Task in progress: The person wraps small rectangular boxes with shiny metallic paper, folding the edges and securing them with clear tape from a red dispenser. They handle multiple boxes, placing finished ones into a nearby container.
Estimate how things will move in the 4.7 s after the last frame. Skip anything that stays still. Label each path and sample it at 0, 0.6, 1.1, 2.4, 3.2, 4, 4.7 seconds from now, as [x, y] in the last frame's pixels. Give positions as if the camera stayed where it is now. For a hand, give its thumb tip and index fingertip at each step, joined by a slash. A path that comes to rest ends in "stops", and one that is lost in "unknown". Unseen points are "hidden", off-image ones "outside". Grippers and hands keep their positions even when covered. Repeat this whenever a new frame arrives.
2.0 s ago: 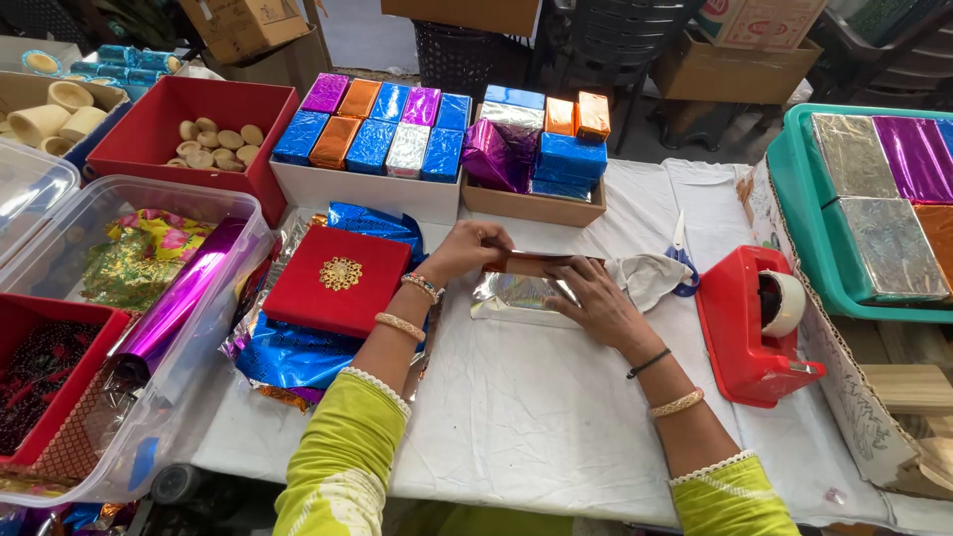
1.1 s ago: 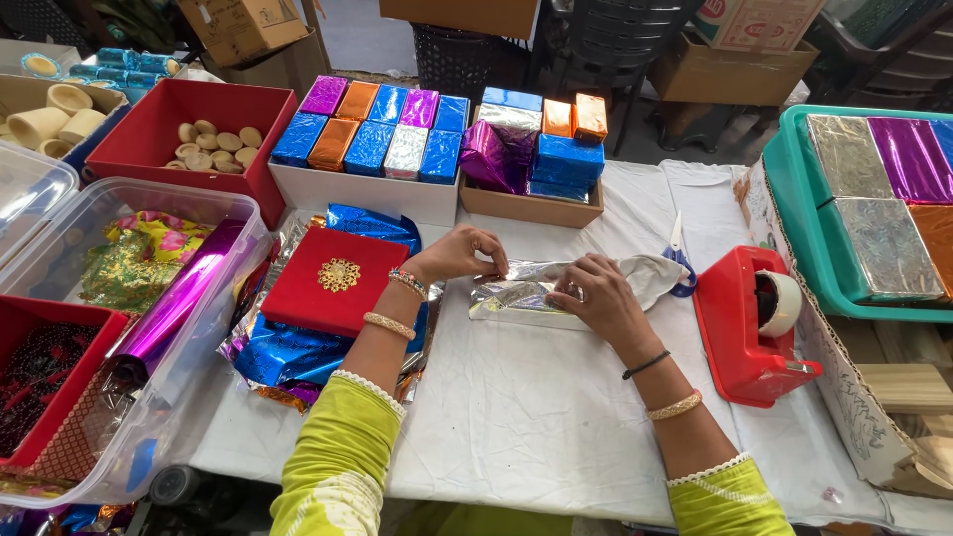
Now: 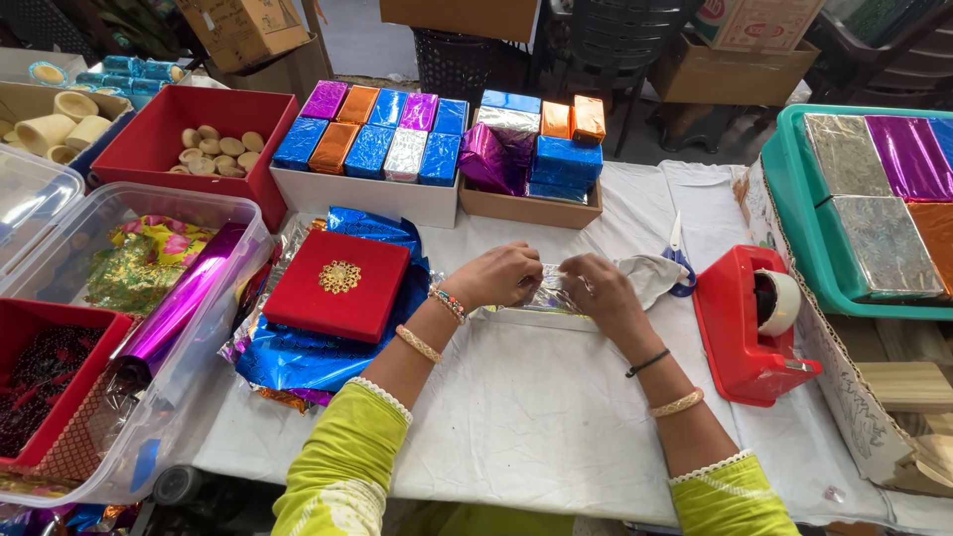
left hand: [532, 284]/[532, 285] [529, 282]/[532, 286] [530, 278]/[537, 284] [545, 290]/[538, 280] [547, 290]/[556, 288] [542, 289]/[559, 288] [503, 275]/[491, 266]
right hand: [565, 278]/[565, 269] [595, 261]/[614, 281] [593, 310]/[592, 277] [575, 290]/[584, 286] [592, 283]/[594, 278] [574, 291]/[572, 282] [564, 298]/[553, 284]

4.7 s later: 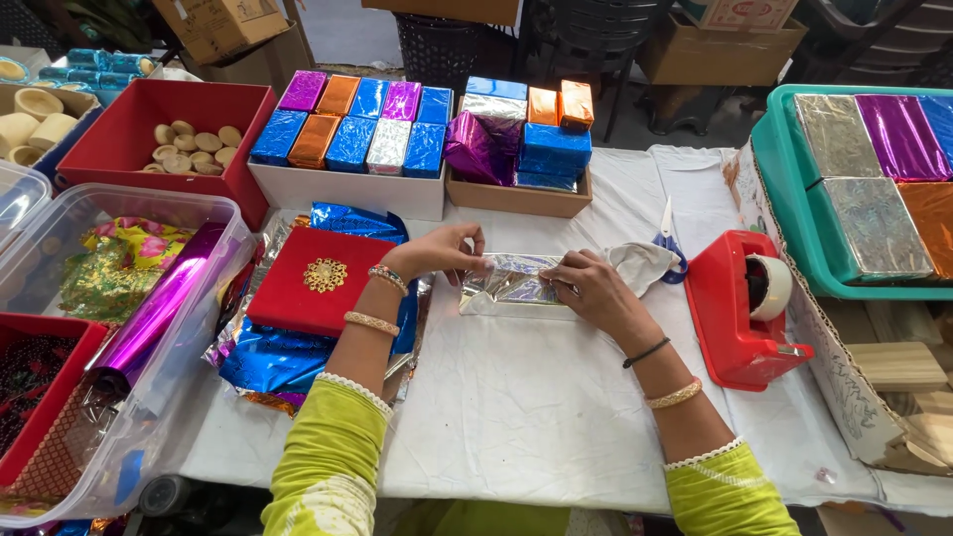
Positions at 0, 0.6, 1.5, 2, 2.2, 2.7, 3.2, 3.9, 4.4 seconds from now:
small box wrapped in silver foil: [527, 284] [526, 283] [532, 285] [532, 276] [530, 267] [537, 254] stops
left hand: [491, 265]/[478, 256] [471, 235]/[472, 227] [529, 275]/[533, 271] [523, 259]/[525, 257] [521, 252]/[526, 244] stops
right hand: [553, 287]/[542, 273] [551, 288]/[540, 275] [549, 310]/[543, 271] [546, 292]/[536, 252] [544, 282]/[533, 245] [646, 272]/[652, 241] [790, 319]/[798, 331] [778, 322]/[796, 330] [787, 312]/[798, 318]

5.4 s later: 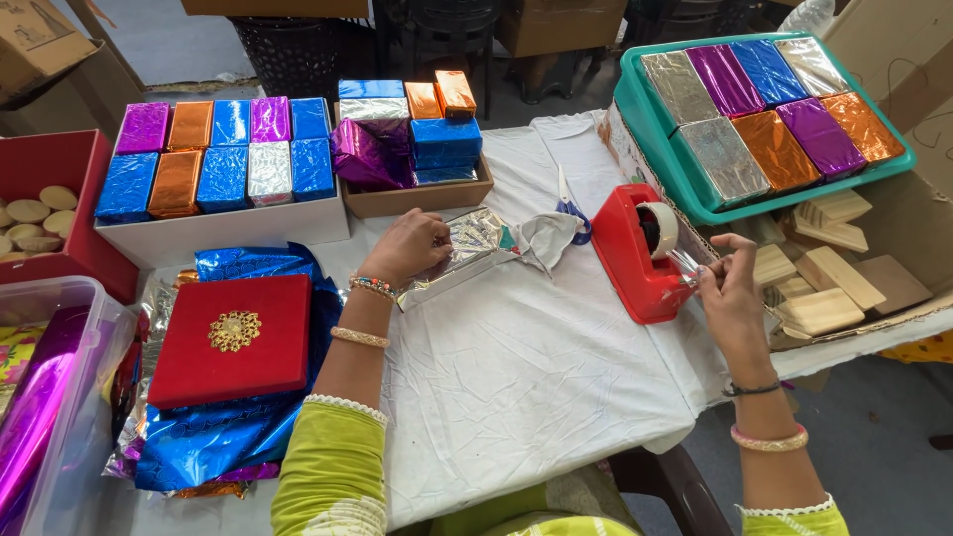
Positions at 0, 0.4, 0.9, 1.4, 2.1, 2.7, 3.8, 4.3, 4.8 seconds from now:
piece of clear tape: [686, 266] [687, 283] [690, 293] [687, 294] [688, 296] [565, 268] [460, 236] [476, 227] [461, 240]
right hand: [704, 271]/[718, 240] [698, 291]/[713, 271] [691, 300]/[712, 299] [689, 303]/[708, 311] [688, 303]/[701, 315] [564, 271]/[571, 263] [462, 241]/[463, 226] [477, 215]/[484, 206] [468, 230]/[469, 222]

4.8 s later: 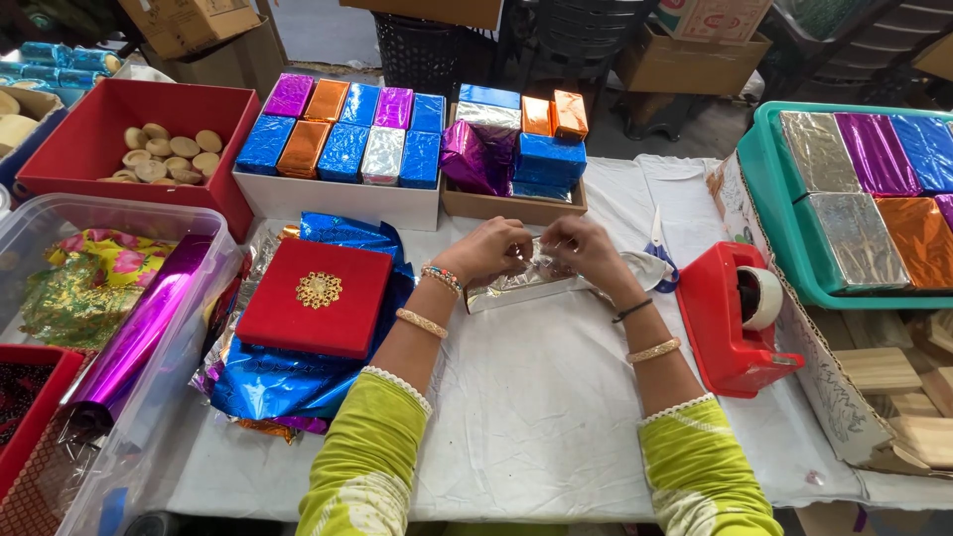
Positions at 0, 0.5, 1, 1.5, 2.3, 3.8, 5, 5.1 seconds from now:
red tape dispenser: [731, 317] [731, 317] [731, 317] [731, 317] [731, 317] [717, 272] stops
left hand: [519, 265]/[525, 255] [503, 264]/[497, 241] [513, 272]/[495, 248] [504, 264]/[484, 249] [506, 270]/[480, 260] stops
right hand: [548, 247]/[550, 240] [537, 261]/[532, 253] [535, 258]/[534, 252] [564, 230]/[563, 225] [758, 382]/[817, 352] [777, 285]/[768, 301] [771, 286]/[767, 285] [770, 287]/[769, 286]

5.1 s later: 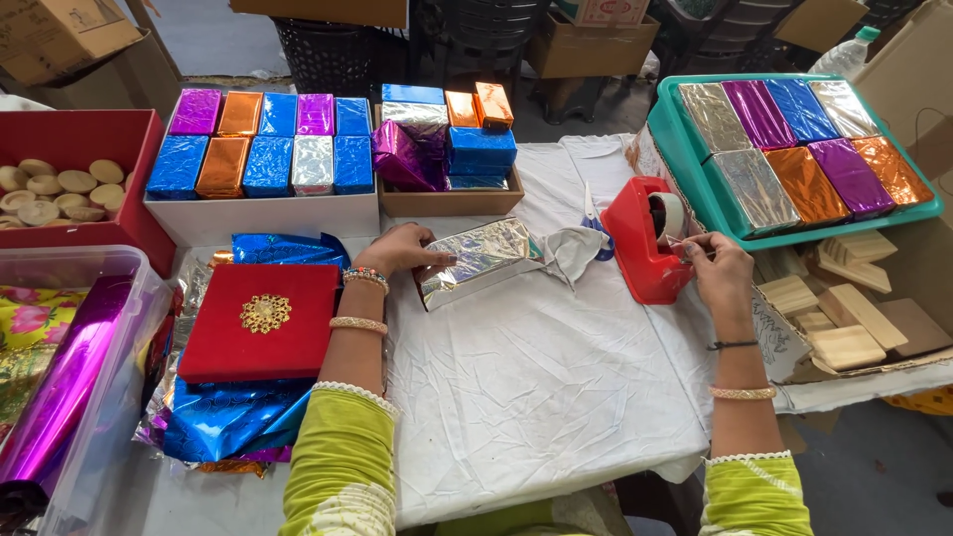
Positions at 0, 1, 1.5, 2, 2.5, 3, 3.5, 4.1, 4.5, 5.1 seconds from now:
piece of clear tape: [673, 241] [690, 256] [693, 263] [695, 265] [697, 272] [692, 277] [692, 283] [589, 283] [465, 245] [447, 245]
right hand: [690, 241]/[689, 241] [700, 262]/[716, 244] [704, 264]/[726, 255] [707, 267]/[731, 262] [706, 275]/[724, 276] [700, 283]/[719, 285] [691, 287]/[703, 294] [590, 287]/[604, 278] [471, 249]/[469, 235] [455, 251]/[447, 232]

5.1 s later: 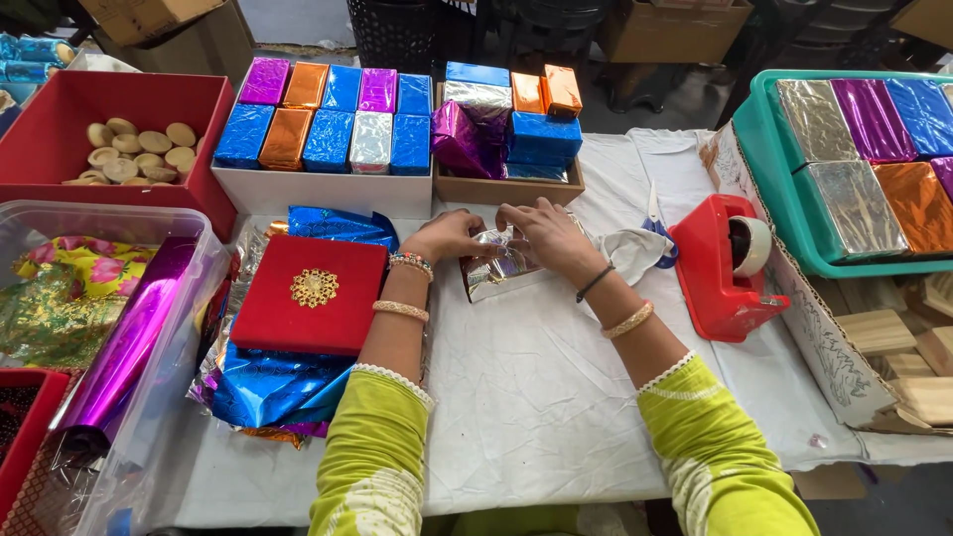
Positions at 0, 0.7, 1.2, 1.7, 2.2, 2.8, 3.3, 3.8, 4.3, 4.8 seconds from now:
small box wrapped in silver foil: [515, 261] [520, 255] [519, 254] [522, 259] [545, 239] [535, 223] stops
left hand: [498, 254]/[478, 245] [504, 254]/[478, 242] [512, 243]/[489, 244] [514, 229]/[495, 228] [534, 207]/[529, 192] [542, 220]/[537, 186] [532, 198]/[523, 175] [533, 196]/[532, 188] [550, 211]/[539, 190] [546, 196]/[536, 179]
right hand: [506, 246]/[500, 225] [536, 203]/[549, 198] [555, 272]/[556, 282] [551, 270]/[551, 250] [566, 262]/[579, 213] [547, 253]/[548, 203] [556, 214]/[557, 186] [557, 202]/[567, 194] [571, 202]/[591, 188] [561, 211]/[584, 192]

